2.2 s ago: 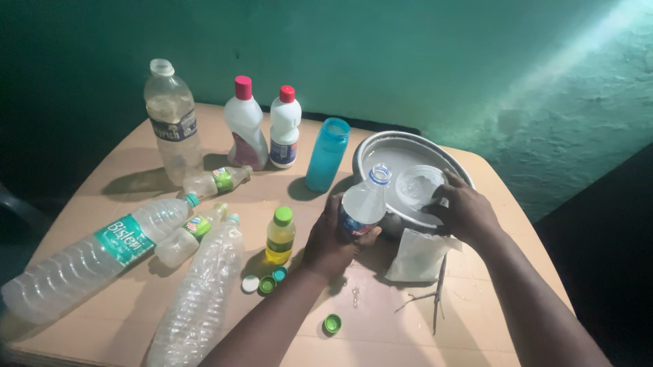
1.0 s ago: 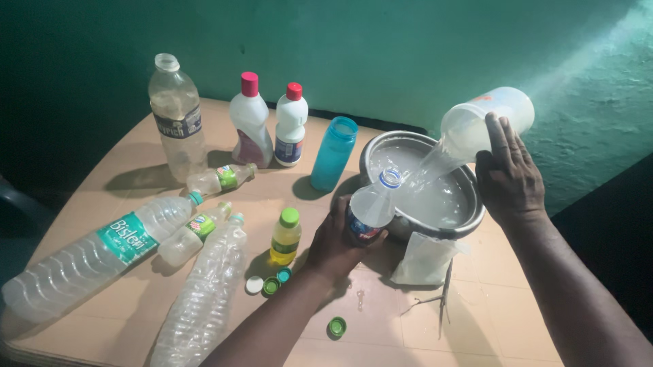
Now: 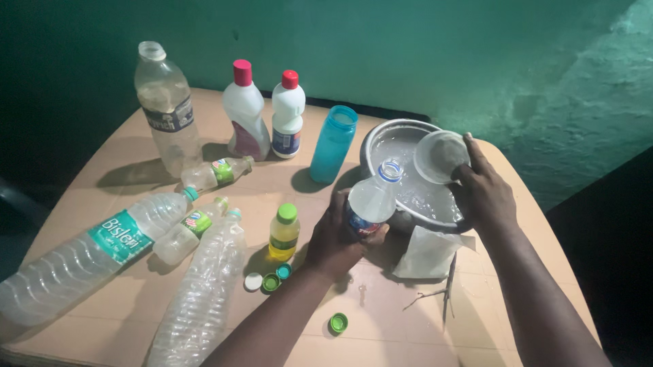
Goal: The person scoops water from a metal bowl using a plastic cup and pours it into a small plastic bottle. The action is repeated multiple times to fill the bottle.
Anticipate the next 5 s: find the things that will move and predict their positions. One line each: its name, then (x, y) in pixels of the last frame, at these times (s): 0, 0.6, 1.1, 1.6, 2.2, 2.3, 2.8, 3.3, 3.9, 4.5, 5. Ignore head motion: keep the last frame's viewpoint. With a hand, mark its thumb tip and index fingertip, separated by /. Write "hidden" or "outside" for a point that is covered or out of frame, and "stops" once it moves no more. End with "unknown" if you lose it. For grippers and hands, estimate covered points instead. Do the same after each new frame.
translucent plastic cup: (442, 157) (439, 158) (439, 163) (443, 156) (449, 129) (449, 125) (446, 124) (443, 121) (441, 122) (444, 117) (448, 113)
left hand: (389, 230)/(357, 192) (397, 226)/(349, 167) (407, 218)/(378, 173) (403, 218)/(370, 173) (408, 217)/(373, 173) (408, 215)/(372, 174) (409, 217)/(377, 172) (405, 216)/(377, 175) stops
right hand: (449, 186)/(457, 181) (450, 187)/(455, 184) (446, 189)/(450, 185) (449, 189)/(459, 183) (466, 176)/(476, 160) (468, 174)/(479, 159) (468, 173)/(478, 161) (459, 170)/(469, 159) (455, 171)/(468, 161) (458, 166)/(473, 161) (460, 164)/(477, 160)

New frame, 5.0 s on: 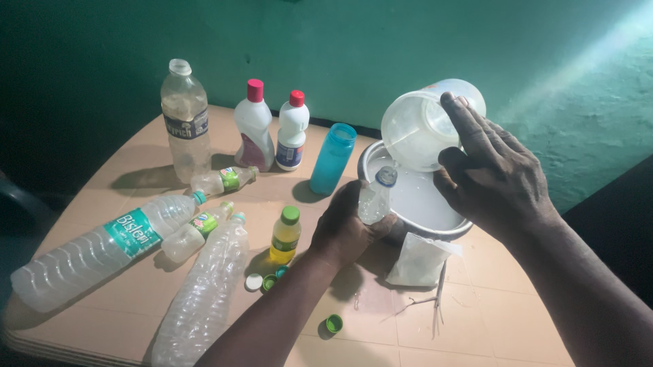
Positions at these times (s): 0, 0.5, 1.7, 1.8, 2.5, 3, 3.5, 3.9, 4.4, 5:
translucent plastic cup: (428, 126) (430, 123) (427, 152) (425, 163) (427, 186) (427, 189) (428, 187) stops
left hand: (393, 220)/(365, 184) (393, 221)/(366, 183) (388, 220)/(359, 185) (390, 219)/(359, 181) (390, 220)/(362, 181) (390, 222)/(362, 183) (395, 224)/(365, 183) (395, 222)/(366, 183) (396, 213)/(363, 174) (395, 205)/(374, 183)
right hand: (440, 170)/(454, 167) (440, 168)/(455, 166) (431, 191)/(444, 182) (430, 199)/(441, 190) (428, 212)/(434, 205) stops

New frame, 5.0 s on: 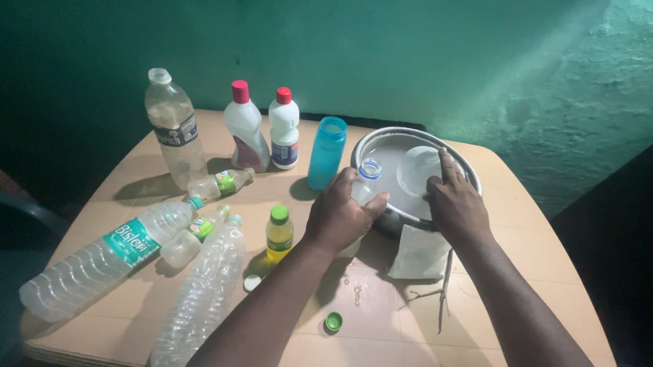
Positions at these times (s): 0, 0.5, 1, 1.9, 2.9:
translucent plastic cup: (424, 171) (429, 164) (453, 141) (423, 176) (452, 134)
left hand: (386, 198)/(363, 177) (388, 206)/(358, 180) (385, 204)/(356, 178) (388, 215)/(352, 176) (385, 214)/(349, 178)
right hand: (428, 198)/(437, 194) (433, 192)/(442, 189) (450, 173)/(455, 178) (432, 197)/(433, 194) (448, 161)/(455, 165)

